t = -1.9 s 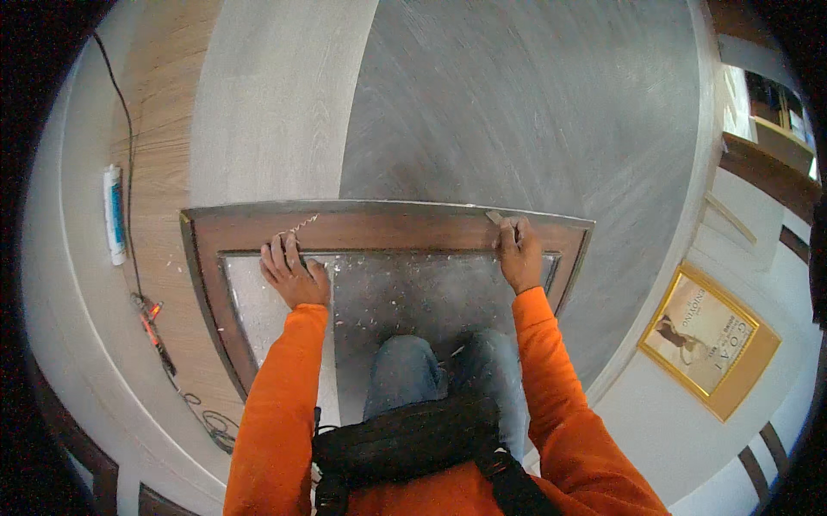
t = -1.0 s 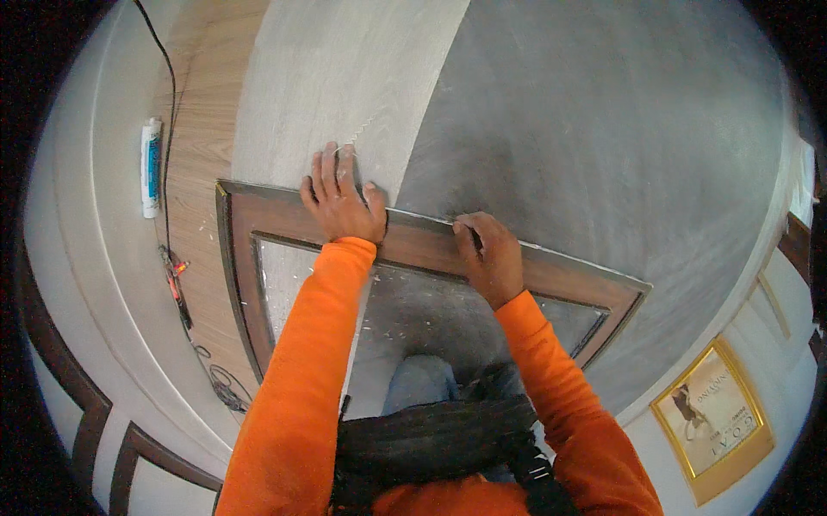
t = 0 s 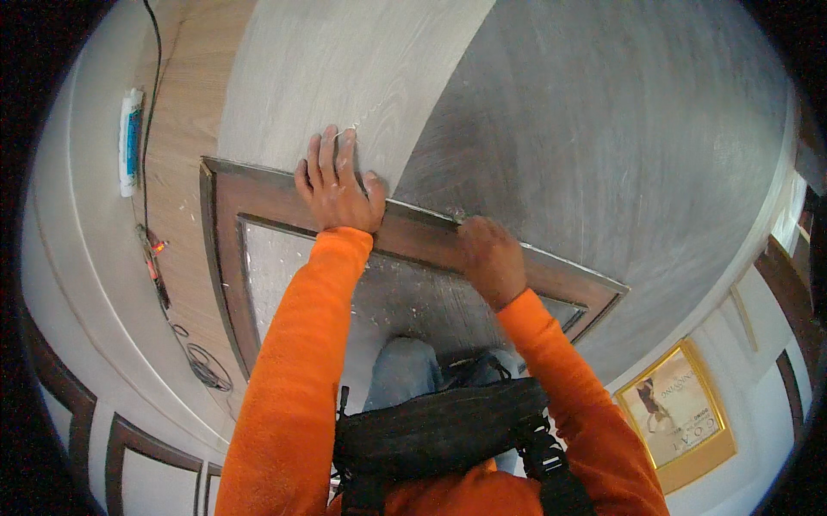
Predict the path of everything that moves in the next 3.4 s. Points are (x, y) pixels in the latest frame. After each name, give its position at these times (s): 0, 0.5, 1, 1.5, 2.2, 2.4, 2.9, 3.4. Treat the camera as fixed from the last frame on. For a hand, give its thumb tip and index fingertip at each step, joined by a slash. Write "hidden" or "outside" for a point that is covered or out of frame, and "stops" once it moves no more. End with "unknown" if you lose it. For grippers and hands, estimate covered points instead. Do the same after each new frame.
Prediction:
small metal scraper blade: (461, 222) (478, 220) (454, 218) (528, 241) (545, 253) (477, 227) (500, 240) (531, 274)
right hand: (458, 235)/(461, 231) (476, 220)/(485, 227) (453, 218)/(467, 227) (524, 243)/(532, 244) (537, 254)/(544, 258) (472, 233)/(482, 235) (491, 248)/(507, 241) (526, 267)/(527, 270)

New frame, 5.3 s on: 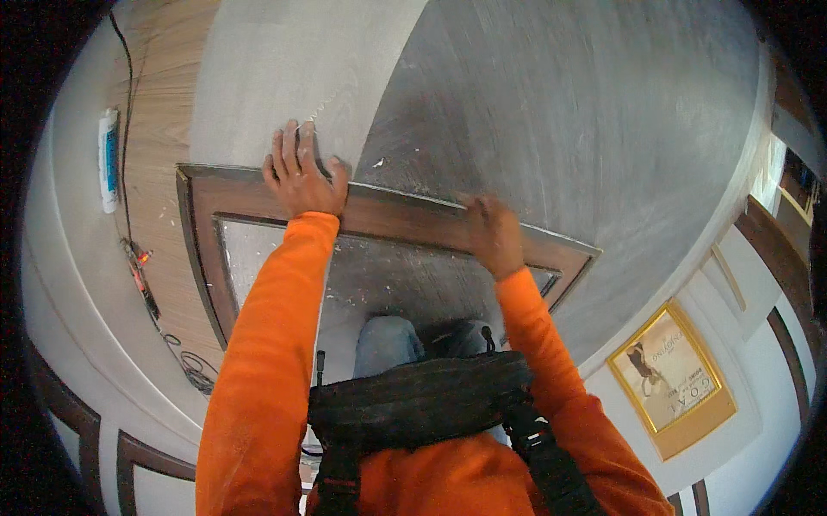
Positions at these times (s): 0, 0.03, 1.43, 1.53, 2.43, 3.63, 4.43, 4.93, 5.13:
small metal scraper blade: (465, 200) (454, 195) (560, 244) (539, 262) (540, 299) (531, 314) (543, 295) (528, 280) (501, 263)
large brown wooden frame: (388, 214) (388, 214) (388, 214) (388, 214) (364, 187) (366, 190) (373, 168) (379, 162) (379, 162)
left hand: (331, 159)/(309, 123) (331, 158)/(309, 123) (341, 158)/(317, 125) (339, 154)/(314, 122) (204, 170)/(192, 163) (201, 178)/(187, 175) (207, 250)/(195, 247) (219, 248)/(197, 245) (219, 248)/(194, 245)
right hand: (482, 207)/(485, 205) (464, 199)/(469, 199) (565, 249)/(557, 257) (541, 266)/(536, 274) (539, 305)/(538, 307) (529, 316)/(526, 320) (547, 299)/(539, 302) (528, 283)/(531, 294) (508, 271)/(509, 278)

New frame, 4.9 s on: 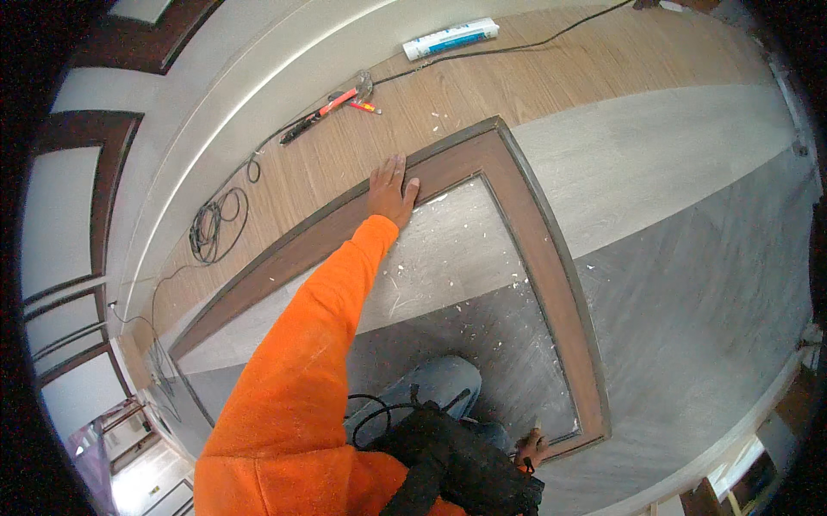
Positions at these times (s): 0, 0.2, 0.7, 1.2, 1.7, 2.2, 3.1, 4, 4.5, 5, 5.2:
small metal scraper blade: (536, 430) (544, 398) (583, 167) (561, 112) (562, 113) (562, 108) hidden (444, 119) (517, 75) (562, 123) (552, 134)
left hand: (413, 182)/(399, 158) (410, 182)/(398, 155) (420, 178)/(410, 162) (408, 189)/(402, 174) (401, 185)/(388, 181) (402, 190)/(393, 174) (427, 211)/(408, 178) (417, 206)/(393, 171) (413, 199)/(393, 168) (432, 155)/(426, 152) (439, 156)/(429, 156)
right hand: (535, 432)/(529, 441) (547, 406)/(540, 413) (587, 185)/(590, 175) (571, 122)/(582, 128) (569, 119)/(581, 131) (573, 118)/(584, 128) (475, 127)/(472, 116) (464, 129)/(471, 120) (533, 76)/(547, 80) (577, 140)/(578, 120) (554, 124)/(567, 111)

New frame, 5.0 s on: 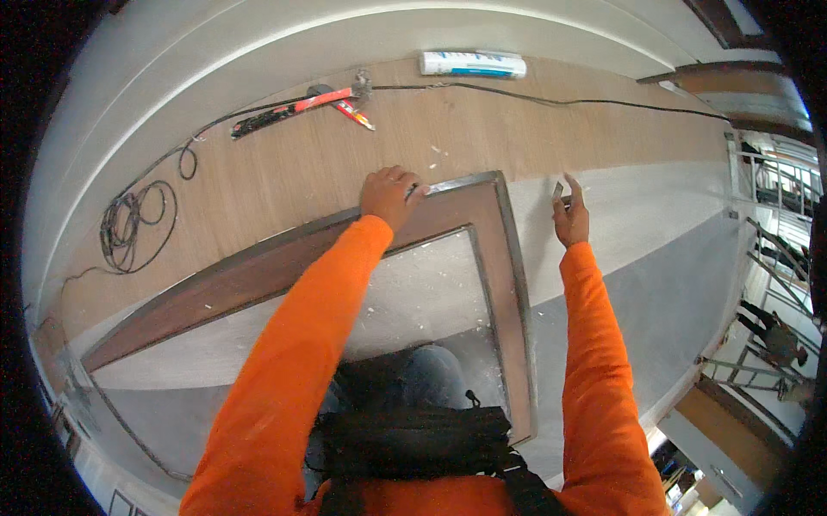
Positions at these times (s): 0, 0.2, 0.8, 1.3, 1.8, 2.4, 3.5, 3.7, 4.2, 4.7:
small metal scraper blade: (558, 192) (549, 203) (549, 203) (549, 203) (549, 203) (549, 203) (544, 197) (583, 193) (538, 190) (418, 200)
claw hammer with orange and black handle: (308, 103) (308, 103) (317, 104) (540, 218) (536, 209) (489, 220) (535, 149) stops
left hand: (424, 191)/(413, 183) (431, 194)/(417, 188) (433, 196)/(437, 170) (427, 192)/(429, 166) (425, 191)/(428, 162) (427, 191)/(429, 162) (269, 247)/(260, 241) (280, 247)/(266, 235) (277, 250)/(262, 237) (244, 267)/(229, 251)
right hand: (559, 202)/(565, 183) (545, 184)/(559, 174) (301, 103)/(320, 98) (535, 229)/(538, 226) (522, 222)/(528, 220) (482, 237)/(490, 230) (542, 202)/(548, 202) (560, 194)/(567, 206) (544, 187)/(549, 195) (440, 200)/(443, 194)

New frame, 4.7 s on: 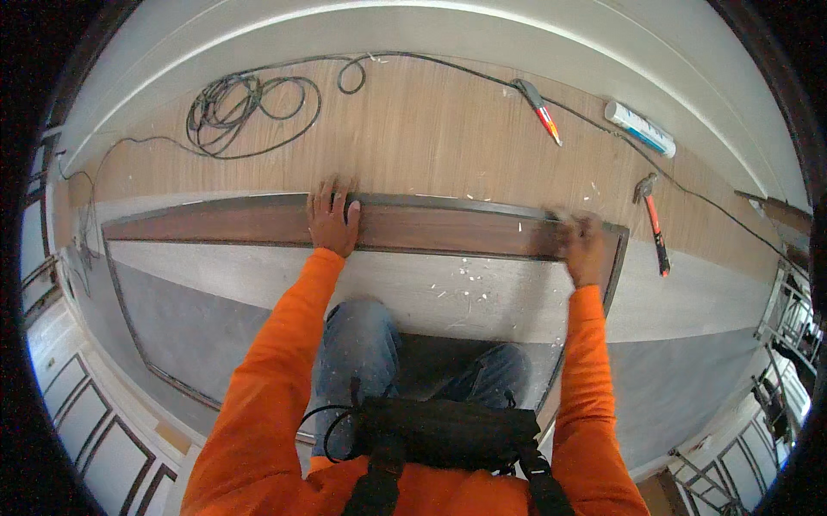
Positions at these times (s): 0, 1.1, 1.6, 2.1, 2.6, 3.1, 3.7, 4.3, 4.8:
small metal scraper blade: (558, 217) (454, 197) (475, 194) (543, 202) (375, 190) (255, 191) (279, 181) (277, 191) (296, 190)
left hand: (363, 207)/(352, 185) (372, 222)/(362, 188) (372, 224)/(360, 188) (372, 225)/(361, 189) (320, 215)/(303, 192) (242, 173)/(231, 161) stops
right hand: (574, 224)/(576, 220) (475, 215)/(464, 199) (494, 212)/(486, 195) (544, 211)/(544, 204) (393, 187)/(396, 183) (269, 189)/(272, 183) (303, 184)/(306, 174) (297, 196)/(299, 191) (320, 188)/(319, 183)

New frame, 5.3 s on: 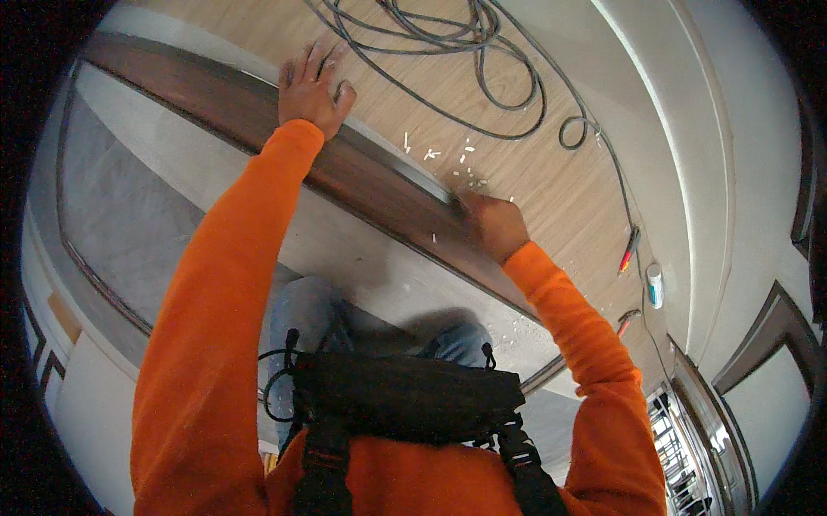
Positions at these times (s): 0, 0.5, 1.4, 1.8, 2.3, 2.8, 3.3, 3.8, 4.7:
small metal scraper blade: (459, 200) (500, 222) (245, 65) (331, 108) (285, 13) (300, 23) (298, 28) (295, 22) (282, 14)
left hand: (342, 84)/(335, 51) (351, 86)/(339, 54) (215, 29)/(200, 21) (217, 30)/(201, 21) (211, 38)/(200, 28) (239, 106)/(246, 82) (185, 75)/(193, 63) (198, 65)/(199, 69) (204, 71)/(207, 68)
right hand: (478, 218)/(464, 198) (504, 228)/(500, 219) (247, 69)/(256, 64) (326, 107)/(336, 102) (287, 11)/(292, 1) (297, 30)/(302, 16) (299, 41)/(297, 20) (292, 40)/(293, 22) (291, 27)/(293, 12)

